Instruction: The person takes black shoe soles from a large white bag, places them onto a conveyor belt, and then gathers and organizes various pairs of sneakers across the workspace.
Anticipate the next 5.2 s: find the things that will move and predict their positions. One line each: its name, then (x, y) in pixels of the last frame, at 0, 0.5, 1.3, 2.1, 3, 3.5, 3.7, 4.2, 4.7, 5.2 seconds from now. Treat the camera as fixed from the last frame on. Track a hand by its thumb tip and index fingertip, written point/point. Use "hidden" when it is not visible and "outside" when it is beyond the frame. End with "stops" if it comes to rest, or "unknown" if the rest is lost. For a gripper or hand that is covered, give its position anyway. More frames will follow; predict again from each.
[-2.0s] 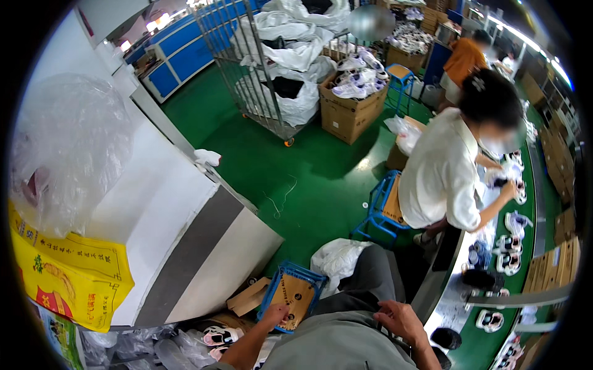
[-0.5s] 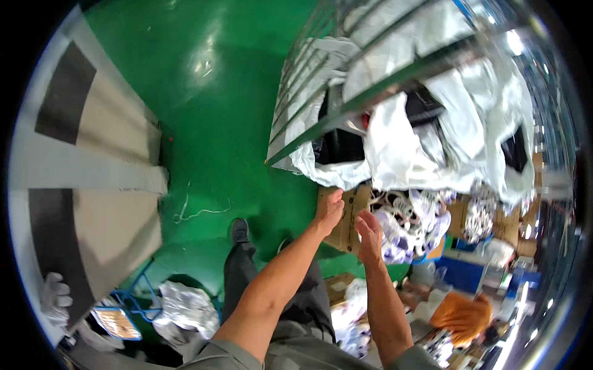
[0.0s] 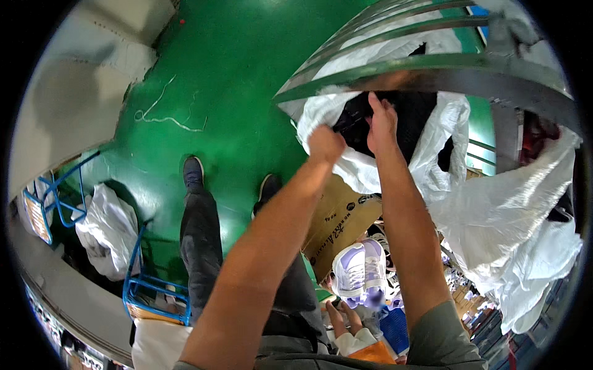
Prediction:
stack of black perforated shoe inserts: (357, 113) (355, 101) (370, 101) (357, 110) (351, 168) (77, 283) (47, 307) (81, 347) hidden (87, 363)
left hand: (335, 135)/(330, 138) (335, 104)/(339, 106) (344, 90)/(342, 85) (322, 104)/(328, 102) (310, 161)/(333, 158) (74, 327)/(82, 251) (60, 336)/(50, 272) (88, 348)/(90, 323) unknown
right hand: (371, 96)/(371, 98) (365, 80)/(365, 90) (391, 71)/(382, 75) (377, 77)/(390, 81) (388, 170)/(393, 158) (108, 192)/(103, 203) (40, 240)/(51, 249) (66, 339)/(77, 316) unknown

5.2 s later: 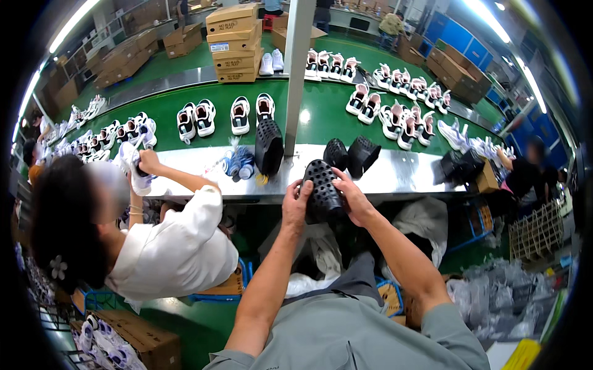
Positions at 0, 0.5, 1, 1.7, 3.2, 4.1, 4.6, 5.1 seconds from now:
stack of black perforated shoe inserts: (322, 189) (302, 156) (306, 157) (311, 155) stops
black, white and pink sneaker: (358, 99) (358, 99) (358, 99) (358, 99) (375, 102) (426, 145) stops
black, white and pink sneaker: (370, 108) (370, 108) (370, 108) (370, 108) (385, 114) (422, 162) stops
black, white and pink sneaker: (426, 129) (426, 129) (426, 129) (423, 128) (438, 138) stops
black perforated shoe insert: hidden hidden hidden hidden hidden hidden (476, 164) (436, 177)
left hand: (308, 181)/(303, 180) (283, 150)/(287, 158) (323, 183)/(285, 176) (408, 157)/(404, 139) (383, 133)/(376, 128) (424, 161)/(418, 163) stops
right hand: (335, 181)/(329, 171) (307, 148)/(308, 144) (307, 147)/(312, 156) (419, 145)/(419, 130) (435, 150)/(433, 153) (423, 175)/(422, 170) (479, 171)/(487, 171) (445, 187)/(449, 185)

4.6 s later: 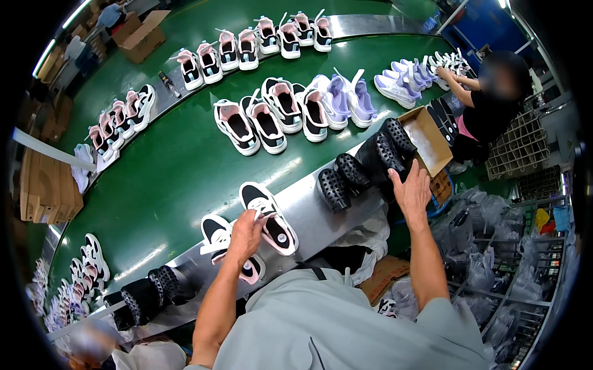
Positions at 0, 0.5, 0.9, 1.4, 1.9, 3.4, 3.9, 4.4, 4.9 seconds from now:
black, white and pink sneaker: (227, 245) (227, 245) (227, 245) (227, 245) (227, 245) (226, 248) (202, 263) (211, 253) (220, 241)
black, white and pink sneaker: (269, 217) (265, 212) (262, 209) (260, 218) (267, 212) (263, 223) (248, 225) stops
black perforated shoe insert: (389, 154) (288, 249) (292, 246) (290, 277) (291, 229) hidden hidden hidden hidden
black perforated shoe insert: hidden hidden hidden hidden hidden hidden (113, 302) (229, 291) (251, 255)
left hand: (262, 220)/(260, 217) (264, 210)/(266, 214) (268, 216)/(257, 202) (282, 292)/(287, 271) (268, 224)/(265, 220) (235, 267)/(222, 262) (141, 322)/(130, 326) (208, 263)/(209, 260) (234, 243)/(226, 236)
right hand: (396, 170)/(417, 160) (308, 262)/(317, 252) (312, 262)/(323, 254) (297, 292)/(312, 276) (298, 237)/(312, 235) (282, 233)/(290, 223) (209, 278)/(209, 260) (240, 298)/(249, 267) (270, 262)/(280, 255)

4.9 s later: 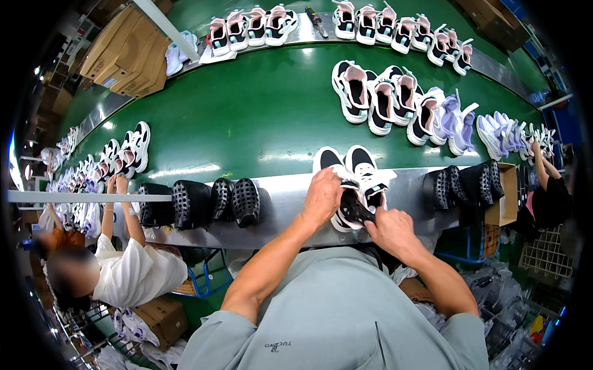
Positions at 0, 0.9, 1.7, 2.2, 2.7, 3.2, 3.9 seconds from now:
black, white and pink sneaker: (334, 180) (329, 182) (201, 134) (189, 137) stops
black, white and pink sneaker: (368, 180) (361, 181) (227, 131) (214, 134) stops
black, white and pink sneaker: (351, 91) (351, 91) (351, 91) (341, 91) (333, 175) (331, 185) (331, 185)
black, white and pink sneaker: (380, 105) (380, 105) (380, 105) (370, 103) (356, 163) (371, 183) (378, 175)
black, white and pink sneaker: (400, 93) (400, 93) (396, 95) (414, 79) stops
black, white and pink sneaker: (423, 117) (423, 117) (419, 114) (428, 103) stops
black perforated shoe insert: hidden hidden hidden hidden hidden (488, 188) (388, 202)
left hand: (344, 189)/(338, 179) (363, 240)/(364, 208) (222, 164)/(216, 158) (354, 127)/(360, 120) (349, 221)/(354, 206) (375, 186)/(369, 176) (394, 189)/(391, 186)
right hand: (369, 222)/(381, 221) (374, 202)/(376, 200) (403, 117)/(411, 114) (371, 140)/(378, 120) (365, 204)/(370, 192) (483, 202)/(500, 207) (385, 209)/(395, 211)

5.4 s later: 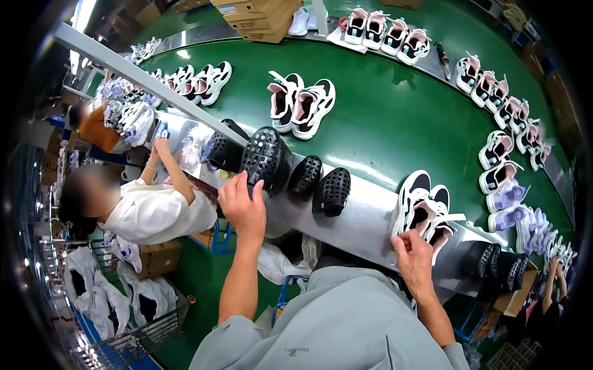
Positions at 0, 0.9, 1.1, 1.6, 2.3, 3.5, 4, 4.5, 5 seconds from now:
black, white and pink sneaker: (411, 205) (414, 204) (413, 199) (400, 202) (404, 216) (408, 215) (397, 232) (394, 251) (390, 214)
black perforated shoe insert: (261, 154) (420, 246) (419, 226) (401, 217) hidden hidden hidden hidden hidden
left hand: (260, 183)/(245, 173) (418, 208)/(412, 195) (424, 215)/(420, 213) (408, 206)/(408, 205) (381, 216)/(381, 198) (397, 245)/(403, 229) (373, 250)/(376, 221) (373, 244)/(384, 224) (368, 239)/(369, 218)
right hand: (394, 241)/(401, 239) (418, 265)/(430, 268) (410, 232)/(422, 233) (397, 222)/(404, 220) (410, 226)/(405, 222) (425, 205)/(417, 206) (414, 231)/(416, 230) (391, 244)/(395, 240) (404, 236)/(409, 228)

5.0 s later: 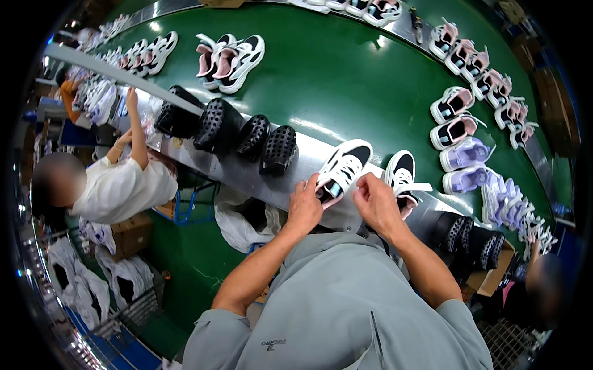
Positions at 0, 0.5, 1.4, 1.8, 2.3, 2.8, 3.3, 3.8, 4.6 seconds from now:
black, white and pink sneaker: (342, 172) (344, 173) (346, 173) (346, 173) (346, 173) (346, 173) (349, 172) (341, 159) (258, 71)
black, white and pink sneaker: (399, 183) (405, 191) (399, 184) (393, 184) (391, 184) (384, 182) (378, 185) (367, 170) (287, 79)
black, white and pink sneaker: (451, 105) (451, 105) (451, 105) (451, 105) (451, 105) (451, 105) (451, 105) (451, 105) (444, 84)
black, white and pink sneaker: (454, 130) (454, 130) (454, 130) (454, 130) (454, 130) (454, 130) (454, 130) (454, 130) (449, 105)
left hand: (317, 197)/(318, 175) (331, 208)/(322, 200) (384, 210)/(394, 205) (374, 209)/(369, 201) (376, 197)/(363, 197) (369, 190)/(362, 195) (337, 223)/(349, 209) (351, 218)/(353, 203) (263, 110)/(266, 96)
right hand: (353, 194)/(359, 186) (387, 214)/(395, 212) (377, 211)/(381, 215) (370, 207)/(373, 212) (400, 180)/(396, 188) (380, 200)/(379, 205) (378, 212)/(385, 209) (412, 182)/(435, 169) (419, 106)/(435, 101)

